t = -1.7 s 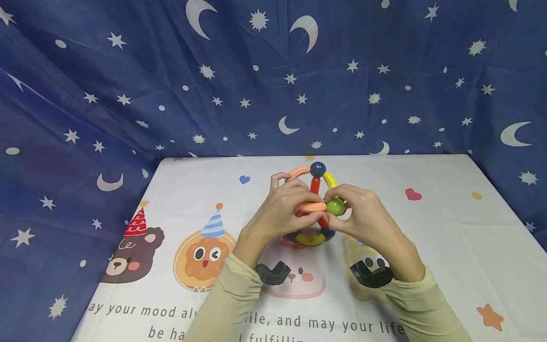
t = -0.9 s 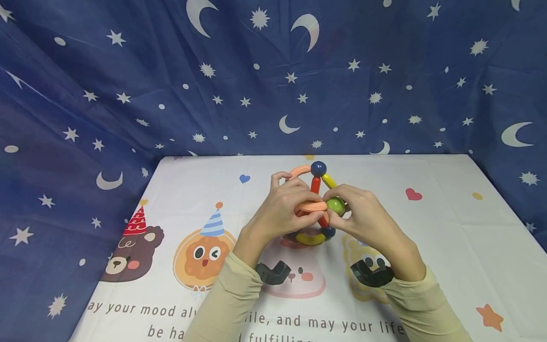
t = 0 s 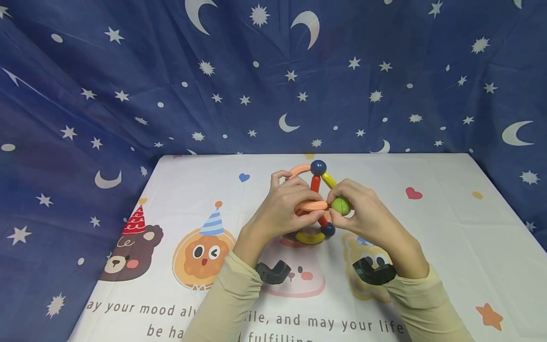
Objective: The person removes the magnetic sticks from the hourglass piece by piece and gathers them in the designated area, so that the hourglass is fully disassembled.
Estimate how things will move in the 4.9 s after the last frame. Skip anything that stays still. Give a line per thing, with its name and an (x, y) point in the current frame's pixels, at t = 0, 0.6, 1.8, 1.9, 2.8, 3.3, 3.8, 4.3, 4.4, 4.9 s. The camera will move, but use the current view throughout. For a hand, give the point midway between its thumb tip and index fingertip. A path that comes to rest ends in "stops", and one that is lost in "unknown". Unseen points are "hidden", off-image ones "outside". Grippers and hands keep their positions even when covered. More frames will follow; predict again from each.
green magnetic ball: (340, 206) (351, 195) (373, 185) (373, 186) stops
right hand: (330, 208) (343, 198) (374, 185) (373, 186) (371, 189) (373, 184) (334, 170) (320, 177) stops

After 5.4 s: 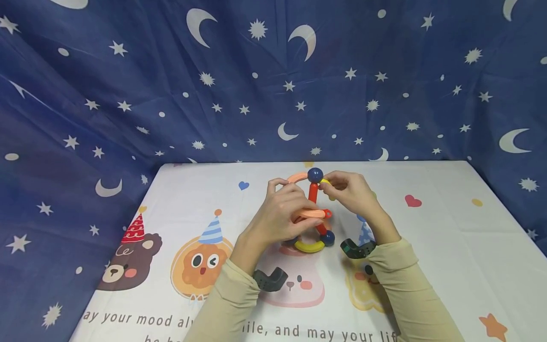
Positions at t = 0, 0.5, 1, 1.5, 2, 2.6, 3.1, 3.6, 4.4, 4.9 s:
yellow curved magnetic stick: (328, 187) (331, 187) (360, 188) (368, 203) (351, 212) (345, 212) (349, 212) stops
peach curved magnetic stick: (311, 214) (311, 213) (311, 214) (310, 213) (311, 213) (310, 213) (310, 213) (310, 213) (308, 213) (300, 214)
left hand: (319, 216) (319, 217) (320, 217) (320, 217) (319, 216) (319, 216) (319, 217) (319, 216) (318, 212) (298, 185)
right hand: (319, 184) (321, 185) (353, 177) (363, 192) (345, 201) (343, 208) (348, 207) (312, 172) stops

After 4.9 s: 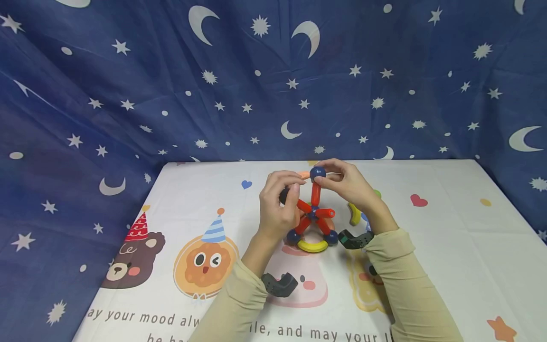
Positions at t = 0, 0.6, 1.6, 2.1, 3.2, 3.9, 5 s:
dark blue magnetic ball: (318, 174) (318, 174) (320, 171) (320, 171) (357, 170) (390, 194) (388, 197)
left hand: (301, 185) (293, 168) (299, 174) stops
right hand: (314, 174) (315, 174) (316, 171) (316, 169) (356, 169) (389, 193) (386, 176)

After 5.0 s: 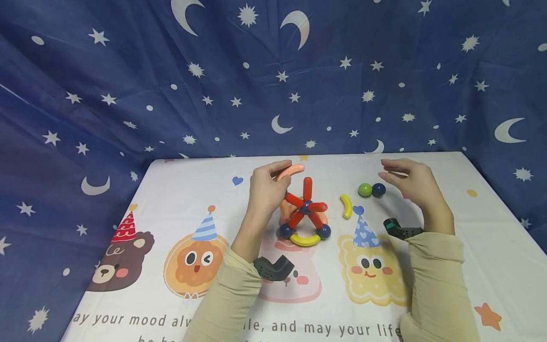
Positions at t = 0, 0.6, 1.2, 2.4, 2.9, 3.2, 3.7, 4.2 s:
left hand: (290, 170) (288, 167) (292, 170) (290, 171) (282, 175) (282, 183) stops
right hand: (377, 169) (287, 215) (294, 192) (291, 174) (293, 172) stops

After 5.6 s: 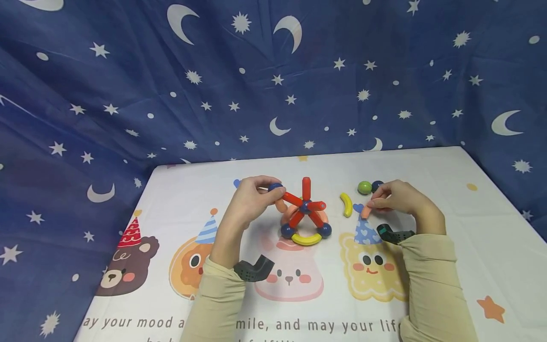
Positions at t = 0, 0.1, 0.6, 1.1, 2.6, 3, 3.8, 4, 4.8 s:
peach curved magnetic stick: (368, 209) (369, 211) (371, 218) (372, 210) hidden (353, 200) stops
peach curved magnetic stick: (281, 205) (281, 205) (281, 205) (281, 205) (281, 205) (281, 205) (278, 207) (279, 207) (297, 211)
right hand: (368, 206) (370, 206) (368, 214) (376, 213) (334, 212) (286, 228) (282, 211) (282, 211) (297, 215)

